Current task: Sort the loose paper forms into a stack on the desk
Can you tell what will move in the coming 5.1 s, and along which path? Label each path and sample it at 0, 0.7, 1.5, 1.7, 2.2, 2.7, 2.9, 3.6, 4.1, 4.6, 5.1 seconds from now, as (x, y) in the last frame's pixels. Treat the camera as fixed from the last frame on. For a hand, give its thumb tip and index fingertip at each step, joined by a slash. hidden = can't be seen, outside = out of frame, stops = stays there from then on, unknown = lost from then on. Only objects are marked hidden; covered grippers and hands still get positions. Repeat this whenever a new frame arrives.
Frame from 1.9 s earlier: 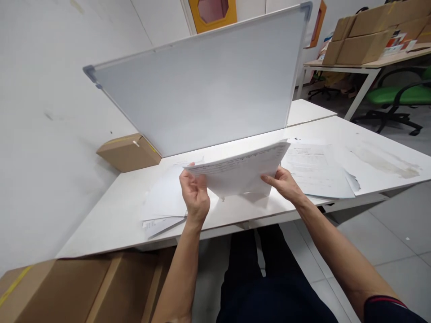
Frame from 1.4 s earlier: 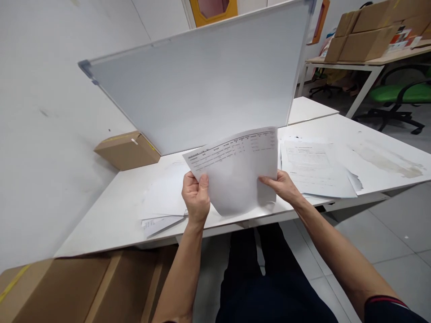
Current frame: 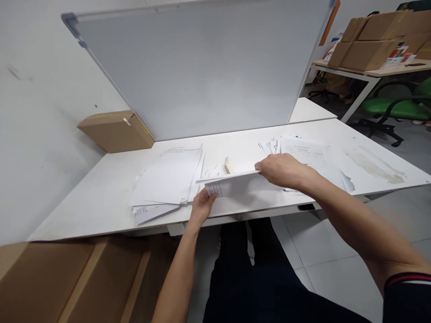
set of white forms with printed table: (239, 184) (272, 223) (276, 213) (283, 199) (330, 169) (325, 169) stops
white form with folded corner: (167, 178) (167, 178) (167, 178) (167, 178) (167, 178) (174, 171) (178, 169) (263, 194) (264, 196) (271, 192) hidden
white form with header and folded corner: hidden hidden hidden hidden hidden hidden hidden (195, 181) (195, 188) (246, 215) (256, 212)
left hand: (217, 192)/(214, 190) (222, 191)/(223, 186) (223, 185)/(233, 174) (225, 185)/(230, 172) (182, 195)/(178, 189) (173, 199)/(174, 197) (184, 202)/(186, 197) (187, 210)/(184, 210) (184, 204)/(183, 207) (226, 219)/(225, 216) (238, 235)/(236, 232)
right hand: (269, 170)/(269, 176) (286, 213)/(282, 219) (288, 203)/(282, 208) (298, 197)/(296, 199) (345, 163)/(343, 157) (289, 184)/(287, 178) (242, 192)/(235, 193) (277, 205)/(275, 203) (276, 208)/(272, 206) (277, 218)/(270, 220) (276, 224)/(270, 219)

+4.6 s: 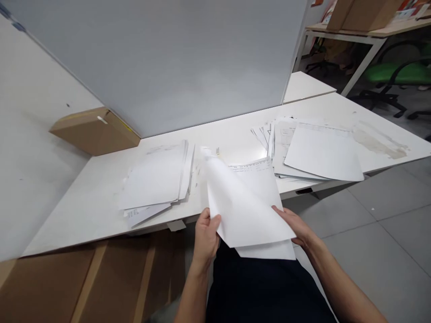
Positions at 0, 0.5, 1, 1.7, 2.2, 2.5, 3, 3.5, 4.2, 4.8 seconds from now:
white form with header and folded corner: (239, 208) (250, 203) (253, 208) (252, 208) (253, 199) (247, 197) (252, 195) (256, 192) (253, 192) (241, 168)
left hand: (218, 215)/(217, 212) (232, 229)/(231, 225) (231, 229)/(233, 230) (238, 236)/(244, 229) (234, 226)/(235, 226) (228, 230)/(230, 229) (235, 228)/(232, 233) (237, 234)/(232, 224) (228, 226)/(224, 221) (196, 205)/(175, 193)
right hand: (271, 208)/(265, 209) (270, 214)/(265, 209) (273, 216)/(267, 213) (274, 215)/(270, 213) (274, 210)/(271, 211) (271, 210)/(269, 212) (271, 207)/(269, 208) (272, 205)/(271, 205) (270, 206)/(268, 205) (279, 171)/(277, 175)

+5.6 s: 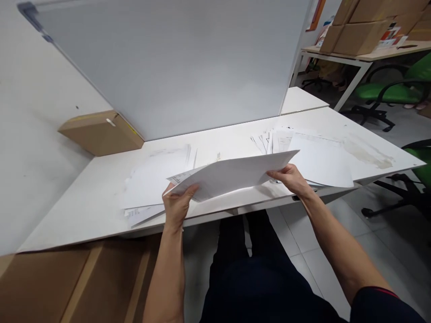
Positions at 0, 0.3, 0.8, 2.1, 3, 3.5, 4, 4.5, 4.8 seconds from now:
white form with header and folded corner: (232, 175) (232, 173) (230, 177) (232, 159) (260, 222) (265, 215) (264, 208) (320, 148) (314, 159)
left hand: (198, 185)/(191, 179) (196, 184)/(192, 180) (196, 181)/(195, 177) (214, 179)/(213, 176) (228, 206)/(228, 217) (220, 180)/(223, 169) (219, 181)/(225, 171) (219, 181)/(222, 170) (221, 183)/(225, 173)
right hand: (267, 175)/(264, 173) (265, 178)/(261, 176) (264, 182)/(264, 186) (256, 172)/(249, 170) (277, 214)/(275, 222) (279, 207)/(279, 214) (277, 202)/(277, 209) (332, 157)/(333, 159) (328, 156)/(342, 156)

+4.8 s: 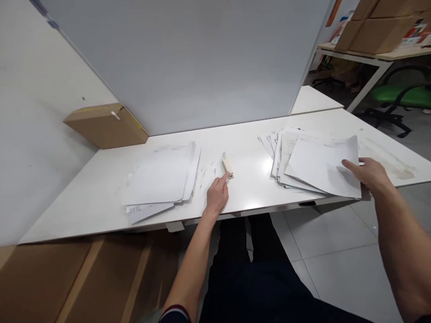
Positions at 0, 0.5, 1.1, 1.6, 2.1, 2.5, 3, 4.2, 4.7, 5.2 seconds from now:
white form with printed header: (158, 175) (158, 175) (188, 184) (240, 204) (238, 206) (239, 206) (239, 206) (255, 189) hidden hidden
white form with round stamp: hidden hidden (145, 177) (145, 177) (145, 177) (152, 173) (154, 173) (221, 211) (239, 224) (244, 219)
left hand: (225, 185)/(229, 174) (179, 197)/(171, 189) (216, 219)/(221, 216) (175, 196)/(171, 194) (181, 196)/(175, 193) (172, 200)/(177, 205) (184, 196)/(180, 201) (253, 248)/(263, 247) (202, 225)/(201, 240) (211, 216)/(212, 210)
right hand: (340, 163)/(356, 162) (275, 197)/(272, 189) (234, 199)/(224, 201) (260, 214)/(255, 214) (260, 217)/(254, 217) (260, 217)/(254, 218) (260, 218)/(253, 218) (260, 214)/(252, 216) (262, 227)/(256, 223) (264, 225)/(260, 228)

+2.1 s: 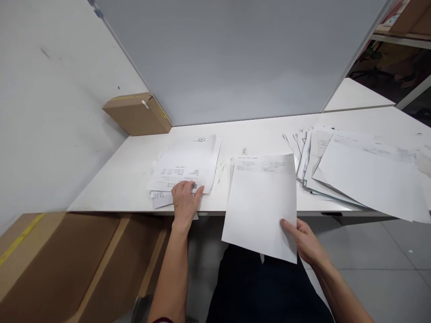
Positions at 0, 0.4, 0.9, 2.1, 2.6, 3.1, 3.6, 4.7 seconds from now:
white form with printed header: (261, 205) (262, 206) (262, 206) (282, 191) hidden hidden hidden hidden
white form with round stamp: (182, 162) (185, 163) (190, 163) (252, 211) (268, 228) (293, 229) (300, 172) (259, 200)
left hand: (201, 187)/(196, 183) (193, 190)/(196, 195) (204, 187)/(200, 191) (273, 252)/(284, 253) (220, 218)/(217, 232) (232, 211)/(232, 206) (227, 170)/(224, 157) (229, 193)/(226, 188)
right hand: (282, 220)/(274, 219) (281, 220)/(273, 219) (282, 221)/(273, 220) (283, 217)/(272, 217) (284, 231)/(275, 225) (287, 229)/(281, 231) (287, 179)/(279, 175) (319, 177)/(309, 185)

